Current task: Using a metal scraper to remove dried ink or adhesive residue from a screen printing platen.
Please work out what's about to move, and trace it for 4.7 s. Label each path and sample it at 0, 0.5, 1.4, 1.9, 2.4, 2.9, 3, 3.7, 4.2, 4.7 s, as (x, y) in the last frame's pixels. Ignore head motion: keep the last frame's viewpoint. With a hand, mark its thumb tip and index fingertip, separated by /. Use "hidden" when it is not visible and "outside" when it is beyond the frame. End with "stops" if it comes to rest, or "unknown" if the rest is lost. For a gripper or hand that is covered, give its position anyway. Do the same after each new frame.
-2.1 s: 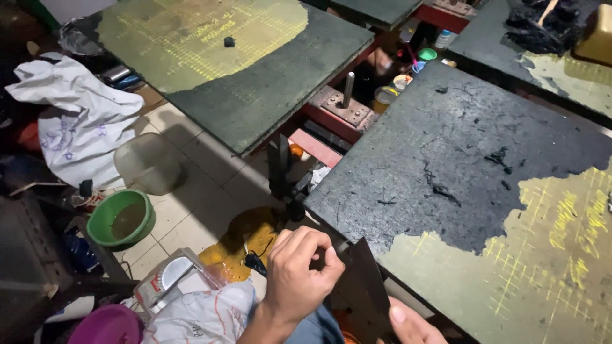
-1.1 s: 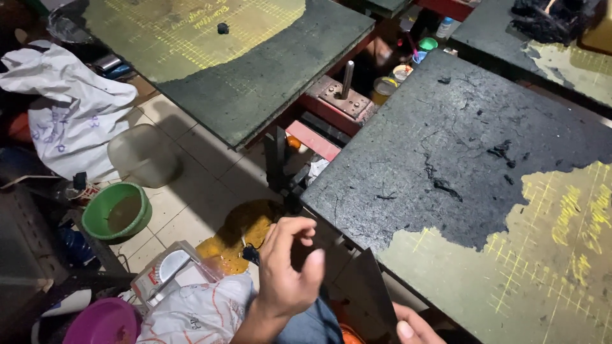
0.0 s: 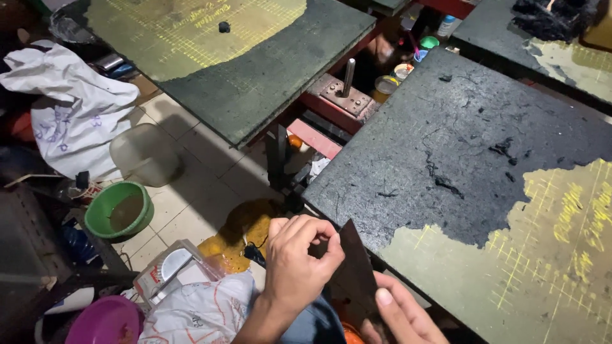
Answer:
rusty metal scraper with a pale handle: (359, 277) (359, 273) (411, 266) (482, 269) (424, 288) (429, 283) (439, 277) (493, 282) (542, 296) (537, 282)
left hand: (334, 236)/(330, 243) (322, 232)/(320, 239) (354, 207)/(369, 160) (357, 191)/(376, 185) (371, 201)/(396, 150) (382, 192)/(405, 156) (379, 192)/(416, 156) (426, 224)/(463, 208) (469, 284)/(478, 241) (478, 203)/(470, 143)
right hand: (390, 297)/(366, 285) (375, 286)/(349, 277) (433, 290)/(399, 282) (482, 314)/(470, 267) (444, 329)/(429, 274) (456, 326)/(436, 268) (466, 317)/(446, 264) (524, 318)/(482, 261) (547, 329)/(526, 270) (540, 316)/(519, 255)

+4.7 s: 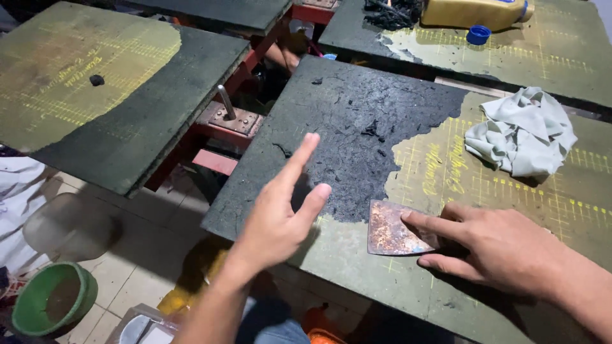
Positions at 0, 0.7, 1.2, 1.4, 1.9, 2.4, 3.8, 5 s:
rusty metal scraper with a pale handle: (416, 234) (407, 236) (325, 237) (352, 187) (425, 205) (445, 231) (447, 215) (443, 219)
left hand: (323, 187)/(314, 136) (281, 204)/(289, 133) (243, 213)/(259, 211) (277, 232)/(287, 230) (351, 236)/(359, 201) (345, 243)/(351, 208) (378, 241)/(378, 199) (383, 250)/(377, 200)
right hand: (423, 262)/(401, 216) (422, 264)/(401, 220) (346, 252)/(326, 224) (372, 211)/(355, 178) (440, 219)/(400, 184) (422, 259)/(414, 209) (428, 249)/(436, 197) (409, 251)/(418, 193)

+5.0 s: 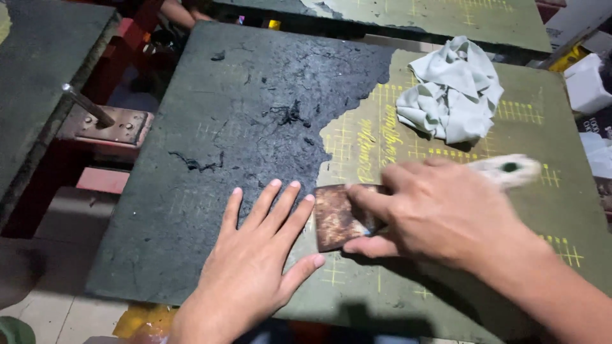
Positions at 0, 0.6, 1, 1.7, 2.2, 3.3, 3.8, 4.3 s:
rusty metal scraper with a pale handle: (382, 210) (391, 216) (403, 203) (496, 191) (527, 170) (493, 171) (543, 157) (548, 156)
left hand: (324, 260)/(309, 202) (312, 239)/(309, 195) (318, 250)/(307, 192) (436, 255)/(424, 286) (422, 294)/(419, 260) outside/(398, 262) (409, 313)/(407, 274) (427, 210)/(432, 214)
right hand: (351, 256)/(353, 184) (362, 257)/(370, 191) (386, 248)/(376, 185) outside/(576, 203) (507, 165)/(499, 167) (487, 167)/(480, 167) (510, 155)/(522, 165) (520, 148)/(532, 163)

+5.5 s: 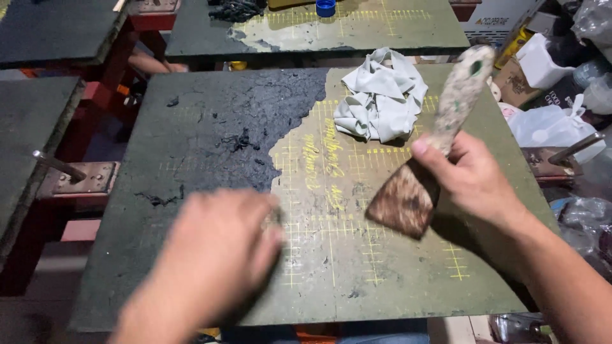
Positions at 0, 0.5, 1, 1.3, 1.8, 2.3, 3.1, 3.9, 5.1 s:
rusty metal scraper with a pale handle: (432, 151) (375, 177) (374, 183) (372, 183) (372, 182) (369, 184) (371, 185) (370, 185) (382, 183)
left hand: (285, 234)/(283, 206) (343, 335)/(322, 235) (344, 329)/(326, 240) (343, 332)/(325, 242) (344, 333)/(325, 240) (342, 333)/(326, 241) (342, 334)/(325, 242) (344, 333)/(320, 241) (346, 335)/(327, 270)
right hand: (419, 155)/(422, 162) (358, 181)/(369, 196) (352, 191)/(359, 196) (350, 196)/(354, 200) (349, 192)/(360, 200) (350, 191)/(357, 196) (350, 192)/(356, 197) (349, 193)/(356, 199) (362, 177)/(367, 175)

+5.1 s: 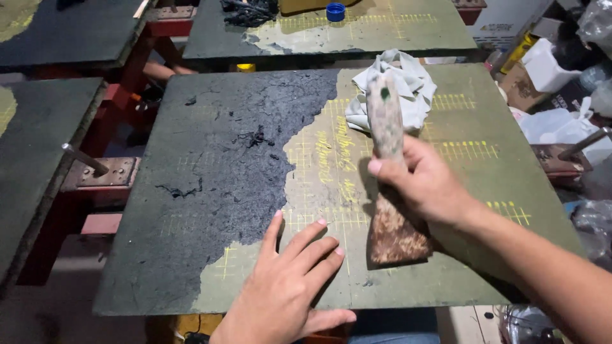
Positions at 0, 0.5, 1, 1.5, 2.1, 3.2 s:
rusty metal scraper with a pale handle: (392, 172) (392, 180) (391, 187) (397, 191) (426, 175) (402, 184)
left hand: (360, 316)/(340, 256) (356, 303)/(338, 265) (361, 317)/(354, 253) (357, 319)/(359, 259) (368, 311)/(360, 254) (369, 303)/(351, 256)
right hand: (373, 166)/(378, 165) (373, 177)/(371, 174) (369, 188)/(371, 182) (369, 198)/(378, 198) (405, 167)/(404, 168) (379, 187)/(381, 181)

